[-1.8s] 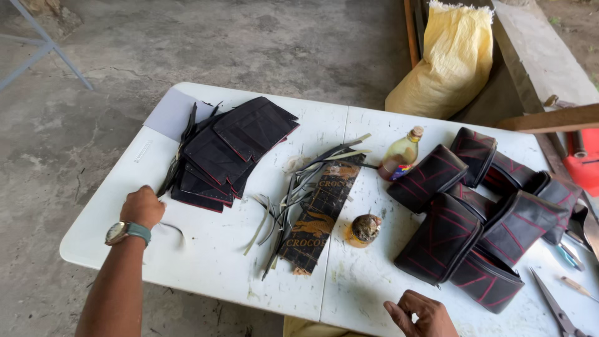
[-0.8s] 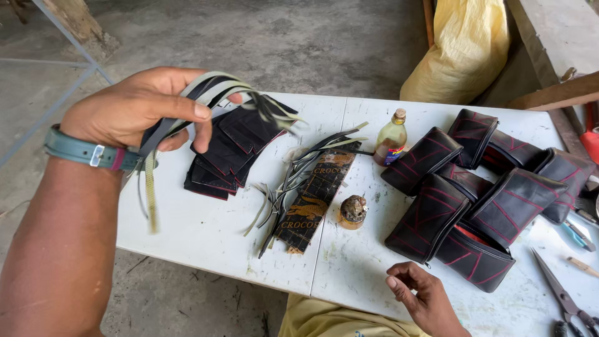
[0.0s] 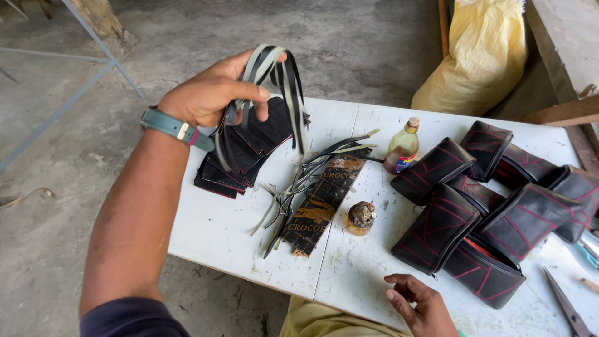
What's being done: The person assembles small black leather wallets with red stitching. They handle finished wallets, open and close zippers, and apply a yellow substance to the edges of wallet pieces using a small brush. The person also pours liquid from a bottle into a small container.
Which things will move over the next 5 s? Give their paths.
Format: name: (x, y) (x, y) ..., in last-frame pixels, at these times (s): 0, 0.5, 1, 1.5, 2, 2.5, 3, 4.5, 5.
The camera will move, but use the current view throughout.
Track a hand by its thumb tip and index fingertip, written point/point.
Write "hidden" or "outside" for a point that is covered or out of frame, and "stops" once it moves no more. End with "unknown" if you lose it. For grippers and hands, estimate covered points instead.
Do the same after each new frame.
bunch of black and grey leather strips: (267, 75) (242, 87) (264, 148) (267, 167) stops
bunch of black red-stitched wallets: (496, 185) (496, 185) (496, 185) (496, 185) (496, 185) (503, 171) (510, 170) (563, 145) outside
left hand: (268, 93)/(281, 57) (245, 103)/(255, 70) (250, 179)/(257, 161) (243, 196)/(223, 165) (442, 247)/(402, 189) (446, 149)/(423, 137) (436, 151)/(424, 159) (509, 138)/(490, 117) (544, 188)/(530, 76)
right hand: (389, 295)/(389, 280) (383, 297)/(381, 286) (384, 301)/(381, 286) (411, 296)/(416, 280) (513, 249)/(528, 238) (497, 219)/(508, 214) (497, 212)/(513, 200) (559, 191)/(592, 164) outside

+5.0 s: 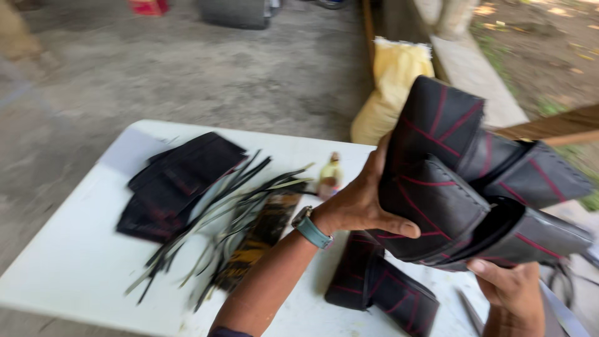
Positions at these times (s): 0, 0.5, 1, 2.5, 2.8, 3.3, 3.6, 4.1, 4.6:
bunch of black red-stitched wallets: (473, 183) (180, 199) outside outside outside outside (66, 265) stops
black red-stitched zip wallet: (354, 273) (354, 273) (354, 273) (354, 273) (354, 273) (354, 273) (354, 273) (354, 273) (338, 260)
black red-stitched zip wallet: (404, 300) (404, 300) (404, 300) (404, 300) (404, 300) (404, 300) (404, 300) (404, 300) (386, 279)
left hand: (413, 237)/(391, 129) (164, 292)/(79, 198) outside outside (73, 321)/outside (89, 288)/(3, 275) (44, 300)/outside (297, 291)/(263, 245) (352, 277)/(328, 236)
right hand: (472, 264)/(484, 237) (267, 240)/(279, 162) (69, 318)/(102, 233) (62, 315)/(101, 245) (113, 287)/(120, 241) (116, 277)/(121, 232) (144, 334)/(121, 308) (358, 273)/(371, 239) (393, 284)/(403, 266)

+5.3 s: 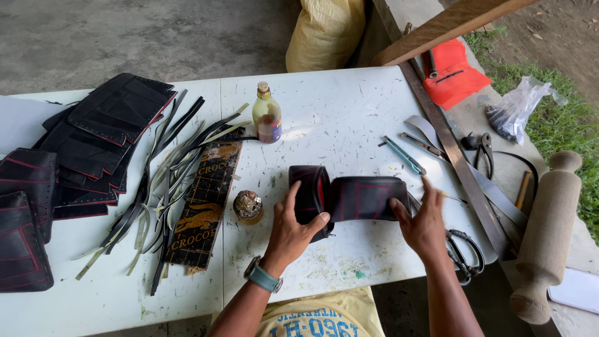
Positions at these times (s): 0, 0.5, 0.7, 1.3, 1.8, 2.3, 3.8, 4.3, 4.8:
black red-stitched zip wallet: (310, 197) (317, 216) (322, 215) (328, 224) (350, 237) (345, 254) (323, 188) (197, 220) outside
black red-stitched zip wallet: (369, 198) (385, 200) (385, 200) (385, 200) (385, 200) (385, 200) (344, 223) (305, 225) (9, 266)
left hand: (326, 217)/(295, 183) (307, 218)/(294, 195) (328, 238)/(286, 194) (334, 259)/(331, 213) (330, 223)/(312, 186) (306, 202)/(305, 194) (325, 188)/(325, 174) (271, 265)/(239, 194) outside
right hand: (390, 200)/(419, 177) (331, 238)/(333, 231) (337, 239)/(336, 235) (334, 233)/(336, 229) (343, 203)/(345, 199) (349, 222)/(347, 216) (364, 225)/(377, 192) (337, 213)/(339, 181) (263, 239)/(264, 181)

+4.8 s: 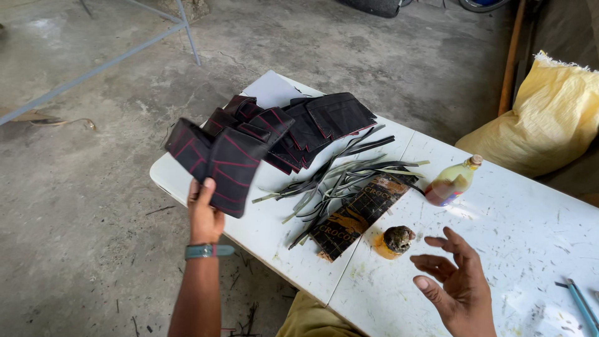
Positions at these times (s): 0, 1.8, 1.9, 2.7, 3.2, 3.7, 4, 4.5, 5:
black red-stitched zip wallet: (234, 171) hidden hidden (217, 176) stops
small jar of yellow glue: (391, 243) (391, 243) (391, 243) (394, 247) (540, 318) outside outside (551, 334) (546, 327)
dark crusty jar lid: (399, 238) (399, 238) (399, 238) (398, 241) (546, 314) outside outside (558, 332) (552, 325)
glass bottle with cork: (451, 183) (451, 183) (451, 183) (451, 183) (451, 183) (493, 245) (527, 265) (520, 270) (518, 266)
left hand: (211, 183)/(206, 168) (288, 195)/(269, 168) (294, 205)/(282, 175) (405, 264)/(397, 218) (465, 197)/(445, 148) (508, 245)/(493, 228) (540, 277)/(525, 252) (503, 298)/(509, 253) (498, 292)/(497, 252)
right hand: (418, 278)/(445, 232) (418, 307)/(419, 311) (433, 310)/(430, 314) (407, 268)/(434, 218) (509, 314)/(550, 297) outside/(589, 332) outside (514, 331)/(591, 325) (515, 329)/(585, 323)

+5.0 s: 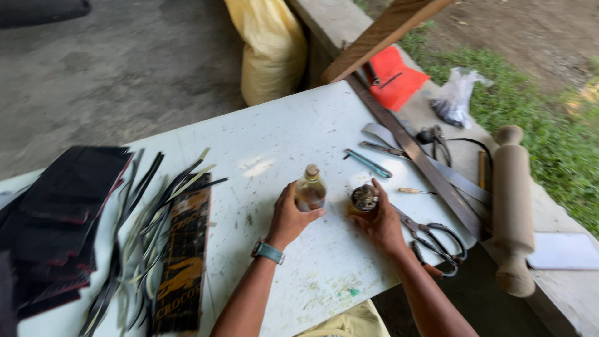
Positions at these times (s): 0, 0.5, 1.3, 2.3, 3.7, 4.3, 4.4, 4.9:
small jar of yellow glue: (363, 202) (354, 218) (353, 231) (353, 231) (353, 231) (353, 231) (354, 225) (372, 237)
dark crusty jar lid: (365, 197) (356, 213) (356, 226) (356, 226) (356, 226) (356, 226) (358, 217) (379, 226)
glass bottle with cork: (310, 190) (302, 192) (294, 158) (294, 158) (299, 118) (303, 110) stops
black board with crocodile print: (184, 257) (184, 257) (191, 244) (144, 269) (298, 212) (309, 202) stops
left hand: (324, 210)/(303, 181) (320, 211)/(299, 183) (211, 240)/(187, 208) (127, 262)/(154, 226) (318, 204)/(294, 176) (328, 217)/(308, 189) (356, 258)/(340, 205) (385, 251)/(370, 218)
right hand: (352, 220)/(376, 179) (350, 235)/(358, 197) (356, 246)/(368, 194) (151, 179)/(150, 178) (293, 115)/(295, 87) (351, 221)/(362, 180) (346, 223)/(363, 208) (365, 239)/(380, 215)

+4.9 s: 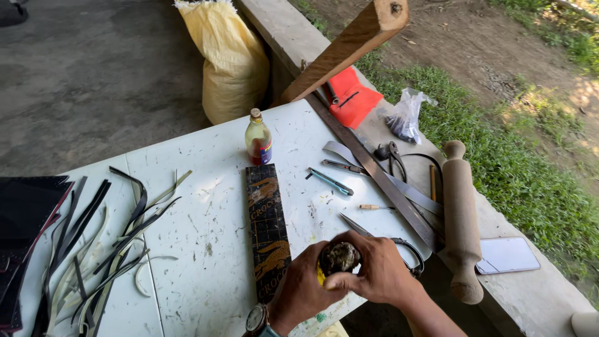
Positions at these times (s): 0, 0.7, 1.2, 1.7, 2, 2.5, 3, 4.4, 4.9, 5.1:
small jar of yellow glue: (335, 266) (307, 256) (325, 243) (326, 249) stops
dark crusty jar lid: (341, 257) (507, 191) (365, 191) (364, 199) stops
flat black leather wallet piece: (23, 217) (23, 217) (23, 217) (23, 217) (23, 217) (33, 216) outside (182, 269) (201, 263) (200, 260)
small wooden-handled applicator: (373, 207) (373, 207) (373, 207) (373, 207) (373, 207) (373, 207) (373, 207) (373, 204) (384, 194) (403, 194)
left hand: (347, 285)/(332, 250) (324, 273)/(314, 243) (339, 262)/(325, 228) (323, 281)/(314, 248) (217, 296)/(217, 290) (64, 249)/(52, 225) outside (143, 267)/(132, 262) (171, 254)/(167, 247) (166, 250)/(161, 240)
right hand: (327, 279)/(341, 249) (494, 205)/(486, 191) (359, 200)/(372, 183) (347, 272)/(345, 259) (320, 296)/(328, 292) (315, 298)/(323, 303) (280, 305)/(285, 280) (372, 210)/(375, 201) (388, 205)/(387, 197) (393, 198)/(398, 193)

